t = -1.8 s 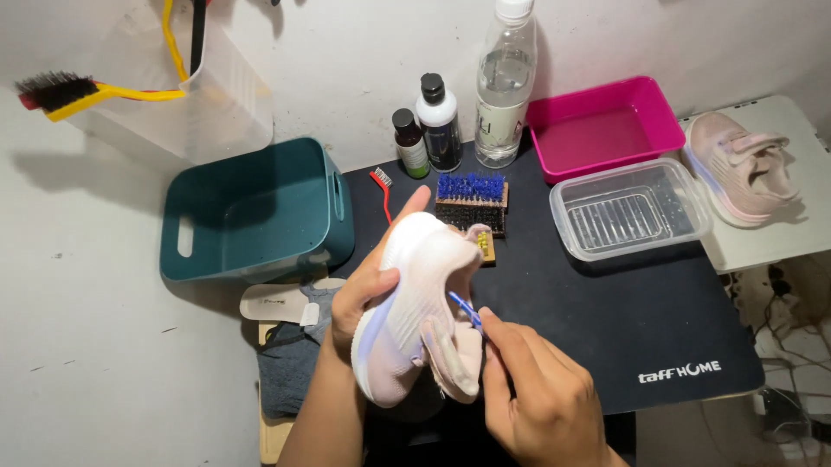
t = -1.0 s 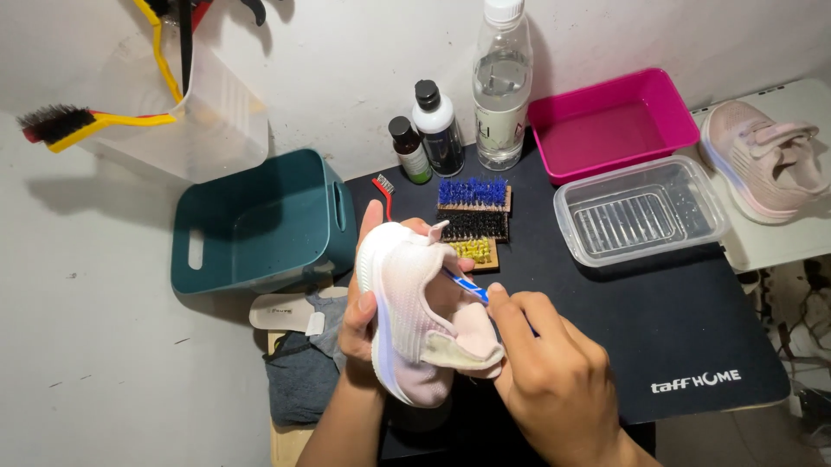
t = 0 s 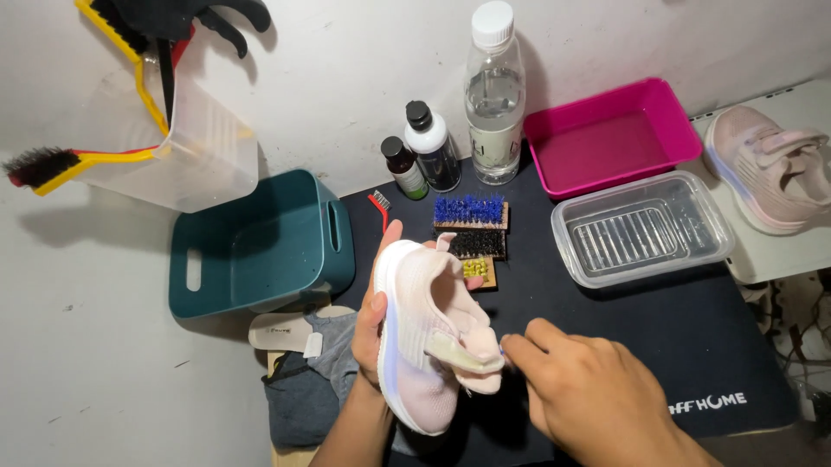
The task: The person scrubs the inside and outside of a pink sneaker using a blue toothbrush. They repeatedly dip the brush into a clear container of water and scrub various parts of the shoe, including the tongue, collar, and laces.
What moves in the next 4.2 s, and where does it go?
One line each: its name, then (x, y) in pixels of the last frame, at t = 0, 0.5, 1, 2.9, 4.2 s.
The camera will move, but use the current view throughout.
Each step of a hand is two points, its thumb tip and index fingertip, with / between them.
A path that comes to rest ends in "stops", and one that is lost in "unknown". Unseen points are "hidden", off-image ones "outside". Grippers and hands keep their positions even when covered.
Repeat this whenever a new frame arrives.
pink sneaker: (431, 335) (436, 350) (389, 346) (401, 338) (404, 324)
blue toothbrush: (501, 349) (519, 317) outside hidden (648, 226)
left hand: (388, 298)/(401, 228) (408, 286)/(447, 237) (346, 293)/(402, 230) (368, 275)/(419, 228) (372, 271)/(417, 229)
right hand: (540, 376)/(525, 358) (563, 359)/(548, 330) (648, 130)/(660, 97) unknown

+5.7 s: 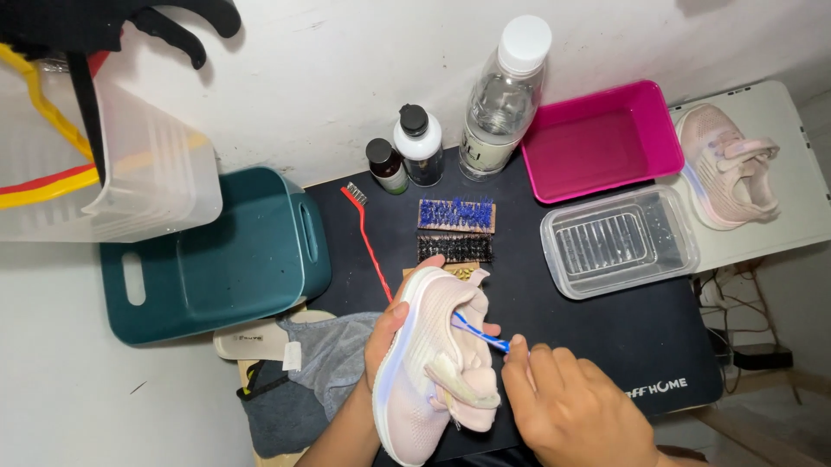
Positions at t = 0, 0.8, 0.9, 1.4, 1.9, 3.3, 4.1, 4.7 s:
pink sneaker: (432, 363) (433, 369) (436, 371) (440, 381) (438, 375) (440, 388) (436, 386) (443, 391)
blue toothbrush: (496, 342) (507, 346) (504, 366) (522, 345) (519, 351) (527, 360) (520, 361) (515, 358)
left hand: (412, 305)/(440, 261) (412, 310)/(448, 265) (412, 313)/(450, 267) (417, 322)/(451, 276) (416, 316)/(457, 272) (432, 325)/(489, 292) (428, 322)/(500, 327) (434, 327)/(492, 296)
right hand: (527, 358)/(520, 341) (537, 359)/(533, 338) (539, 379)/(528, 359) (547, 368)/(542, 348) (552, 369)/(542, 347) (576, 376)/(577, 382) (561, 382)/(571, 382) (564, 383)/(563, 383)

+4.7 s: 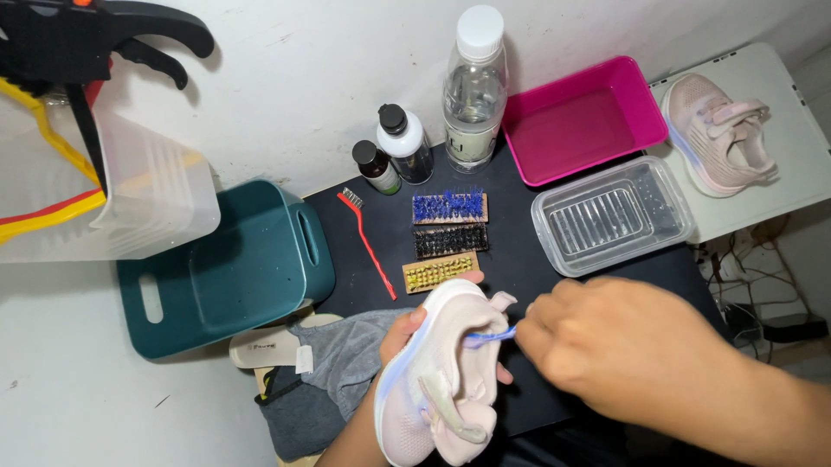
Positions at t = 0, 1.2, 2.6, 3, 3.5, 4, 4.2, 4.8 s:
pink sneaker: (439, 375) (448, 365) (443, 369) (446, 373) (448, 370) (452, 369) (452, 373) (461, 379)
blue toothbrush: (503, 335) (512, 371) (522, 343) (530, 331) (526, 350) (517, 371) (529, 339) (539, 333)
left hand: (425, 314)/(481, 280) (414, 315)/(449, 268) (429, 306)/(471, 275) (424, 316)/(463, 278) (425, 320)/(461, 276) (425, 321)/(453, 274) (430, 321)/(459, 276) (437, 326)/(468, 277)
right hand: (551, 355)/(550, 354) (538, 385)/(542, 388) (560, 357)/(555, 340) (554, 337)/(558, 344) (557, 363)/(555, 348) (556, 380)/(547, 366) (560, 358)/(553, 347) (573, 365)/(560, 342)

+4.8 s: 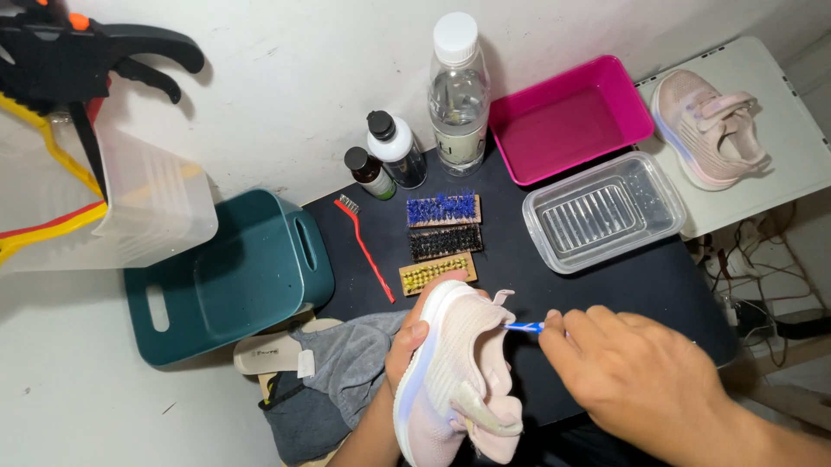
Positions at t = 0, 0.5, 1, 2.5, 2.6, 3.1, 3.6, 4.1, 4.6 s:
pink sneaker: (454, 374) (448, 369) (457, 373) (437, 387) (442, 396) (486, 403) (468, 376) (438, 358) (428, 373)
blue toothbrush: (531, 327) (516, 363) (525, 334) (558, 430) (555, 434) (562, 368) (518, 323) (518, 310) (540, 344)
left hand: (429, 322)/(460, 274) (423, 318)/(451, 276) (426, 322)/(455, 275) (416, 335)/(456, 290) (420, 337)/(455, 292) (446, 357)/(469, 299) (437, 314)/(492, 276) (439, 303)/(488, 277) (416, 312)/(468, 289)
right hand: (565, 357)/(552, 335) (559, 383)/(537, 356) (557, 354)/(546, 338) (572, 456)/(558, 438) (570, 459)/(554, 433) (564, 400)/(544, 352) (539, 369)/(528, 320) (584, 349)/(530, 296) (583, 353)/(562, 332)

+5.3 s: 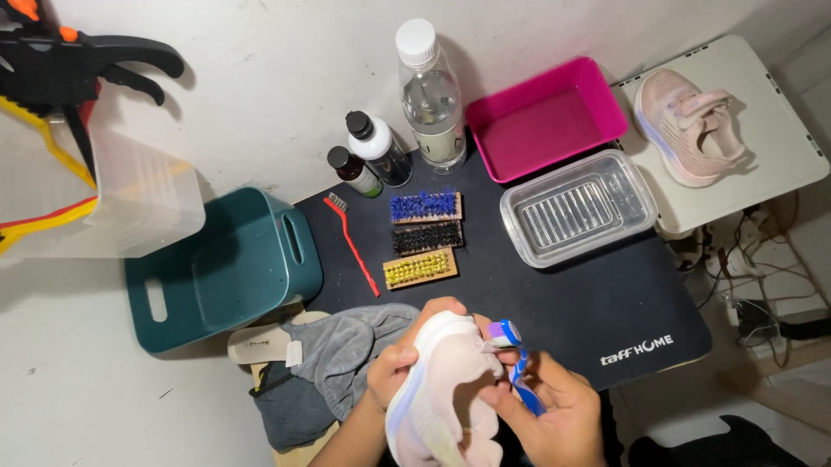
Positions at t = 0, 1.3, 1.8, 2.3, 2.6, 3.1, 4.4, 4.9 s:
pink sneaker: (444, 393) (441, 400) (440, 413) (446, 411) (451, 410) (449, 407) (449, 409) (452, 401)
blue toothbrush: (519, 371) (510, 376) (524, 357) (511, 360) (508, 368) (526, 344) (529, 347) (539, 366)
left hand: (417, 351)/(462, 312) (447, 339)/(432, 353) (448, 346)/(430, 357) (447, 350)/(434, 363) (452, 352)/(438, 363) (448, 359)/(439, 363) (446, 361)/(439, 365) (439, 361)/(456, 353)
right hand: (491, 392)/(501, 361) (522, 354)/(548, 382) (542, 320)/(559, 355) (536, 325)/(556, 353) (536, 331)/(555, 359) (556, 312)/(568, 346) (557, 320)/(567, 352) (566, 343)/(577, 378)

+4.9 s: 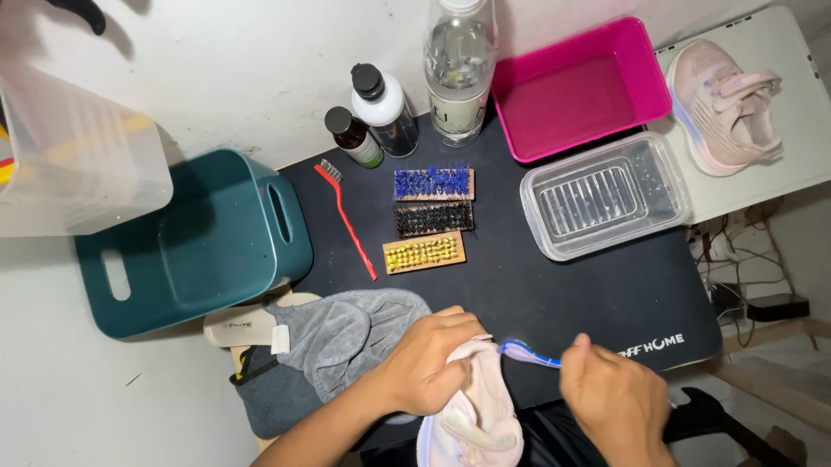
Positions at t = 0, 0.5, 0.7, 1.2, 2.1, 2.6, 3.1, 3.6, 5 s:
pink sneaker: (470, 413) (461, 402) (459, 406) (459, 412) (472, 417) (475, 419) (479, 416) (487, 419) (467, 430)
blue toothbrush: (551, 362) (530, 384) (510, 374) (511, 371) (515, 370) (537, 350) (546, 347) (550, 344) (565, 329)
left hand: (456, 367)/(474, 357) (445, 369)/(473, 341) (446, 368)/(471, 342) (443, 373)/(470, 349) (465, 361)/(480, 345) (469, 353)/(482, 350) (476, 346)/(467, 353) (478, 352)/(466, 358) (474, 370)/(455, 367)
right hand: (582, 340)/(589, 376) (553, 349)/(557, 386) (537, 338)/(550, 379) (545, 335)/(549, 373) (556, 339)/(558, 374) (572, 323)/(578, 356) (590, 323)/(591, 361) (596, 318)/(599, 354) (601, 313)/(604, 353)

